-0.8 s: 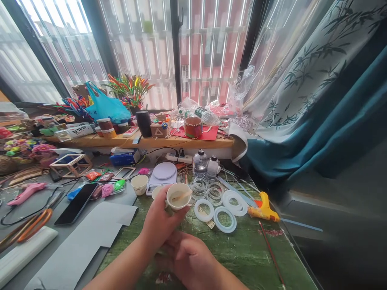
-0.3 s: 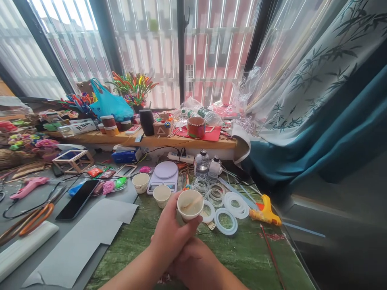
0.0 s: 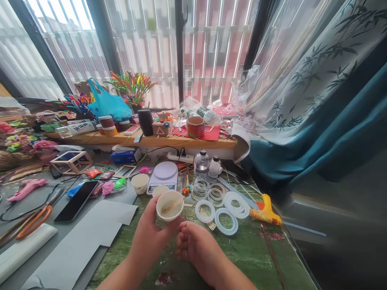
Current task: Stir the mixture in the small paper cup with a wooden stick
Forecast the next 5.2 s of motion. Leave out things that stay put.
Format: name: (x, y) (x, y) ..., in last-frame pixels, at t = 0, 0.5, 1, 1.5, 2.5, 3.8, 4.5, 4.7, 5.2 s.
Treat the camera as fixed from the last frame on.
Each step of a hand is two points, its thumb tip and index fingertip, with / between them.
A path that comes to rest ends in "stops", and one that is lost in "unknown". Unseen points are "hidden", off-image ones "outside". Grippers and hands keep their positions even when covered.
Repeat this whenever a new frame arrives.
small paper cup: (170, 207) (173, 231) (175, 229) (175, 228) (144, 204) (140, 211) (163, 222) (180, 220) (184, 220)
wooden stir stick: (171, 207) (174, 231) (177, 228) (177, 228) (147, 205) (142, 211) (165, 222) (182, 219) (190, 214)
left hand: (178, 214)/(169, 196) (169, 241)/(173, 218) (171, 239)/(176, 217) (177, 238)/(178, 215) (154, 213)/(150, 194) (145, 219)/(142, 199) (165, 235)/(165, 210) (183, 231)/(184, 208) (182, 229)/(187, 206)
right hand: (181, 231)/(175, 231) (182, 226)/(190, 238) (182, 227)/(184, 237) (183, 223)/(190, 236) (161, 279)/(156, 281) (216, 226)/(212, 227) (182, 223)/(181, 215) (190, 209)/(197, 224) (194, 213)/(197, 223)

